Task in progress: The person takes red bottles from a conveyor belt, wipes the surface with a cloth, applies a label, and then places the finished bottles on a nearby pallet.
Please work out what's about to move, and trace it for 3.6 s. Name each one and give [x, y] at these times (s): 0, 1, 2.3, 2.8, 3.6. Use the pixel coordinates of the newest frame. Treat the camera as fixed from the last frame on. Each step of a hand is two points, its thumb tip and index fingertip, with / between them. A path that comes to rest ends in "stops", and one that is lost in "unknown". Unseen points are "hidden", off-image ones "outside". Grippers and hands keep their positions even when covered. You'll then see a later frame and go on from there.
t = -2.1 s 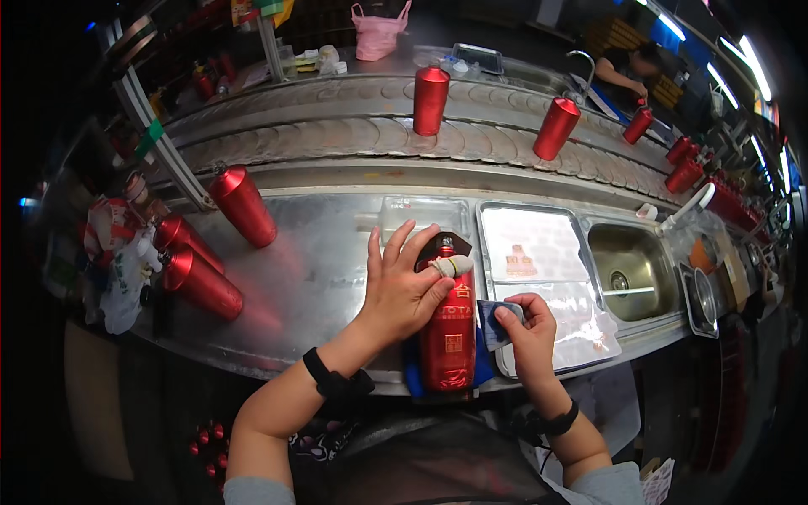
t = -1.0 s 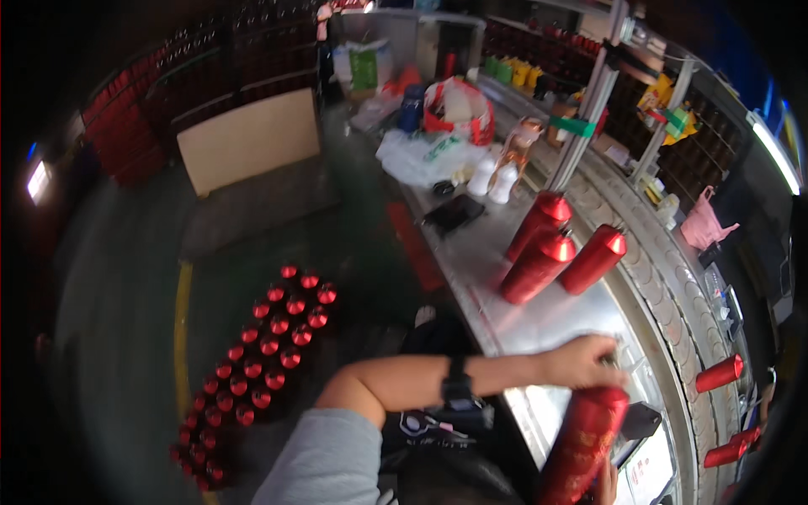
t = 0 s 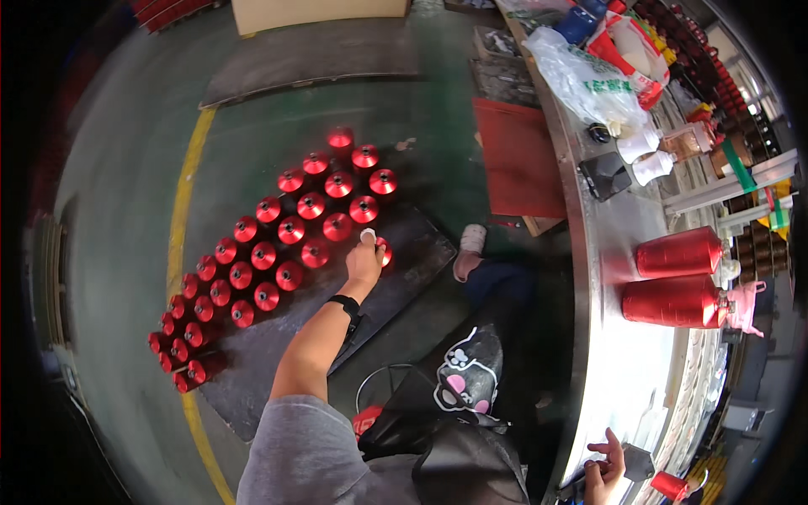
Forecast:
red bottle with gold label: [379, 252] [407, 202] hidden hidden hidden
black and yellow earbud case: [598, 133] [598, 133] [600, 129] [650, 291] [584, 478]
left hand: [383, 245]/[370, 240] [418, 203]/[398, 194] [597, 138]/[587, 109] [647, 307]/[660, 265] [583, 477]/[597, 457]
right hand: [593, 464]/[611, 432] [612, 451]/[620, 431] [583, 494]/[598, 476] [588, 473]/[595, 463] [568, 487]/[573, 473]

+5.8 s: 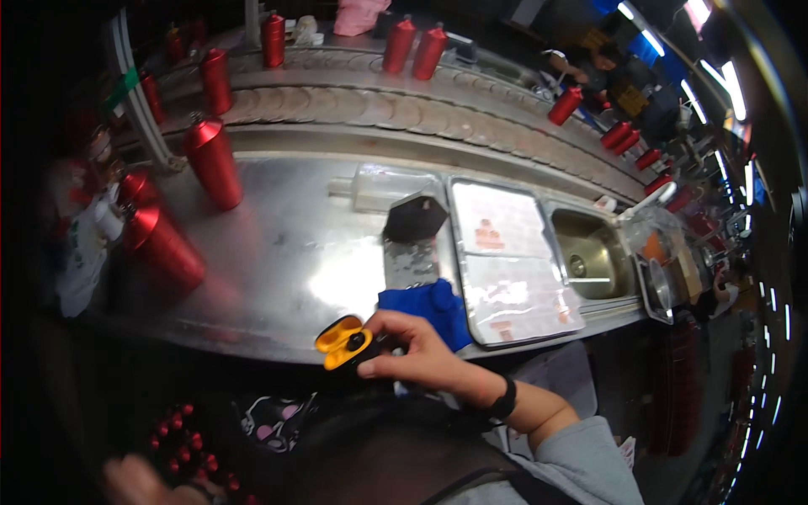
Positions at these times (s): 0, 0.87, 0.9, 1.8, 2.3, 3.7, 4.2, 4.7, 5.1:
red bottle: [213, 163] [213, 163] [213, 163] [213, 163] [213, 163] [306, 202] [433, 300] [437, 301] [423, 296]
black and yellow earbud case: [345, 343] [340, 345] [344, 345] [101, 277] [106, 260] hidden hidden hidden hidden
right hand: [361, 373]/[365, 348] [364, 372]/[365, 342] [365, 373]/[366, 344] [405, 301]/[405, 286] [409, 300]/[408, 288] [474, 305]/[469, 303] [457, 364]/[472, 280] [462, 364]/[466, 299] [449, 359]/[458, 288]

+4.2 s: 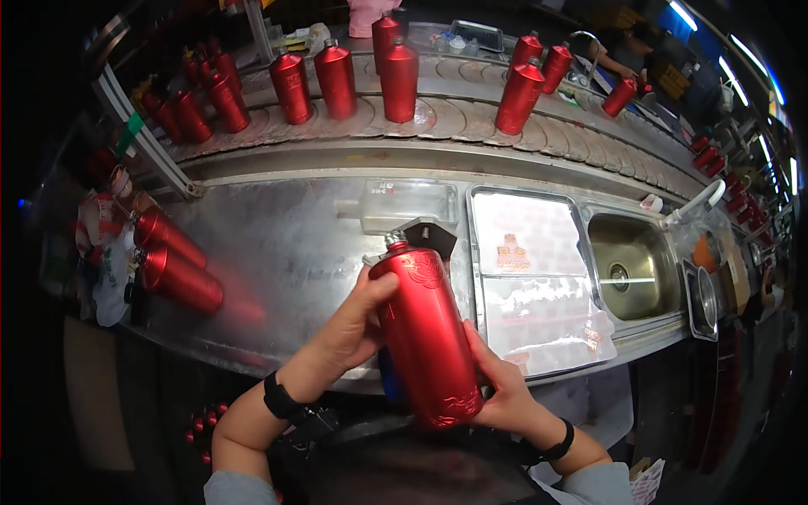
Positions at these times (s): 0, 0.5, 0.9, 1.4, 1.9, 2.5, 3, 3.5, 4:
red bottle: [427, 335] [440, 330] [427, 322] [432, 325] [425, 309] stops
red bottle: [192, 116] [192, 116] [192, 116] [192, 116] [192, 116] [314, 79] [344, 81] [336, 79] [216, 169]
red bottle: [229, 101] [229, 101] [229, 101] [229, 101] [229, 101] [229, 101] [229, 101] [431, 56] [466, 71]
small blue squeegee: hidden hidden hidden [521, 208] [440, 93] [476, 104] [510, 111] [468, 101] [496, 106]
left hand: [386, 269]/[408, 258] [446, 296]/[430, 268] [397, 289]/[413, 261] [425, 319]/[403, 261] [295, 159]/[286, 153] [324, 51]/[295, 56] [358, 53]/[340, 56] [309, 67]/[313, 71] [199, 145]/[193, 153]
right hand: [442, 412]/[467, 316] [458, 405]/[460, 338] [445, 398]/[456, 321] [486, 165]/[495, 137] [414, 67]/[452, 48] [458, 77]/[489, 70] [495, 83]/[530, 66] [443, 69]/[482, 51] [480, 77]/[511, 73]

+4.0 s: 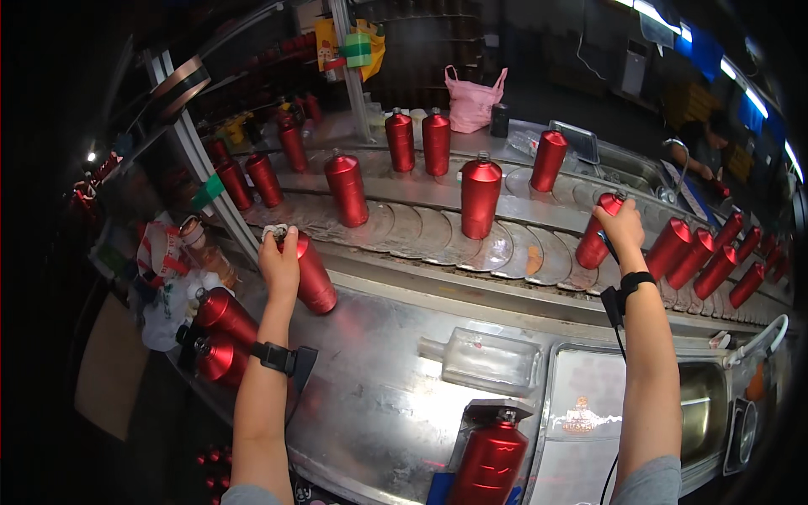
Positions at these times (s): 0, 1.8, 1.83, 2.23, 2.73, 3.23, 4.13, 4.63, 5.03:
red bottle: [600, 232] [355, 278] stops
red bottle: [480, 197] [601, 233] [602, 233] [625, 239] [562, 262] [334, 337] [318, 314] stops
small blue squeegee: [609, 244] [608, 239] [608, 238] [632, 248] [608, 300] [549, 388] [604, 400] [596, 382] [594, 380]
clear label with gold lettering: [579, 417] [579, 417] [579, 417] [579, 417] [579, 417] [579, 407] [578, 392] [573, 379] [574, 363]
left hand: [292, 229]/[285, 232] [374, 300]/[324, 260] [372, 304]/[322, 265] [341, 345]/[300, 305] [444, 351]/[405, 284] [359, 340]/[305, 294] [317, 400]/[270, 359] [374, 452]/[355, 408] [396, 464]/[389, 425]
right hand: [598, 209]/[627, 205] [595, 203]/[629, 206] [599, 201]/[633, 206] [629, 214]/[654, 219] [568, 254]/[592, 225] [483, 350]/[499, 298] [585, 384]/[594, 356] [578, 362]/[576, 347] [583, 351]/[586, 346]

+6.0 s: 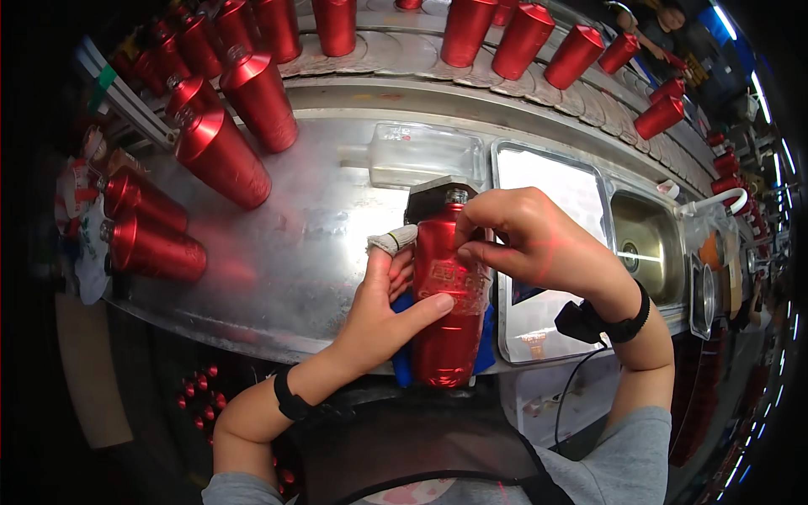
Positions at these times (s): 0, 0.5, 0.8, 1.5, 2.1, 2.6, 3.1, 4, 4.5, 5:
red bottle: [449, 299] [438, 292] [435, 288] [431, 281] [425, 274] [422, 266] [417, 260] [405, 253] [399, 252] [395, 250]
small blue squeegee: [525, 289] [502, 277] [497, 271] [491, 263] [483, 256] [498, 257] hidden hidden hidden hidden
clear label with gold lettering: [456, 278] [441, 267] [438, 263] [432, 257] [424, 250] [426, 244] [422, 237] [410, 233] [402, 232] [399, 230]
left hand: [445, 301]/[412, 230] [441, 289]/[407, 231] [438, 283]/[405, 230] [431, 279]/[400, 223] [429, 274]/[395, 215] [417, 265]/[392, 210] [411, 252]/[394, 206] [397, 225]/[389, 194] [387, 231]/[380, 197] [386, 255]/[376, 205]
right hand: [472, 250]/[470, 238] [450, 238]/[451, 223] [443, 232]/[446, 216] [440, 225]/[444, 211] [433, 219]/[435, 207] [454, 201]/[459, 184] [431, 266]/[464, 213] [426, 227]/[450, 202] [436, 230]/[447, 205] [409, 263]/[438, 215]

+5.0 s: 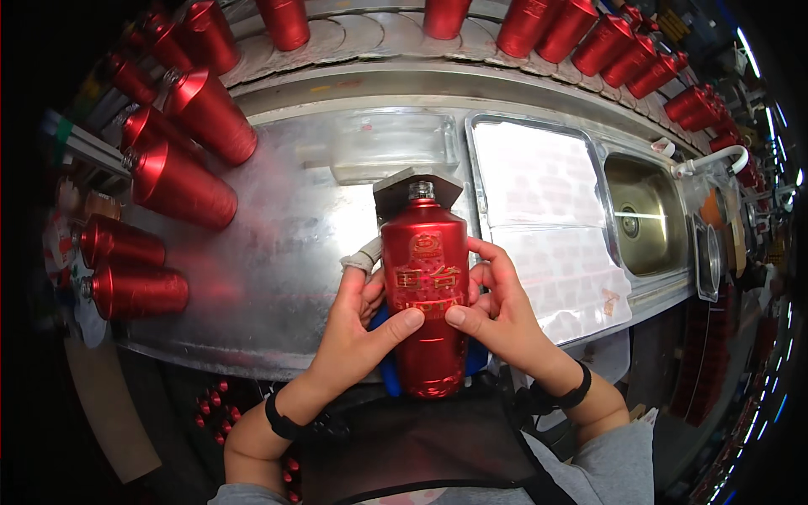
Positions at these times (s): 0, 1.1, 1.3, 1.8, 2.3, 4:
left hand: [419, 312]/[387, 241] [393, 293]/[379, 239] [393, 293]/[380, 241] [398, 293]/[379, 237] [398, 287]/[377, 227] [414, 241]/[394, 197]
right hand: [446, 312]/[464, 243] [440, 294]/[455, 236] [438, 295]/[454, 236] [448, 295]/[454, 238] [456, 291]/[455, 240] [427, 243]/[440, 212]

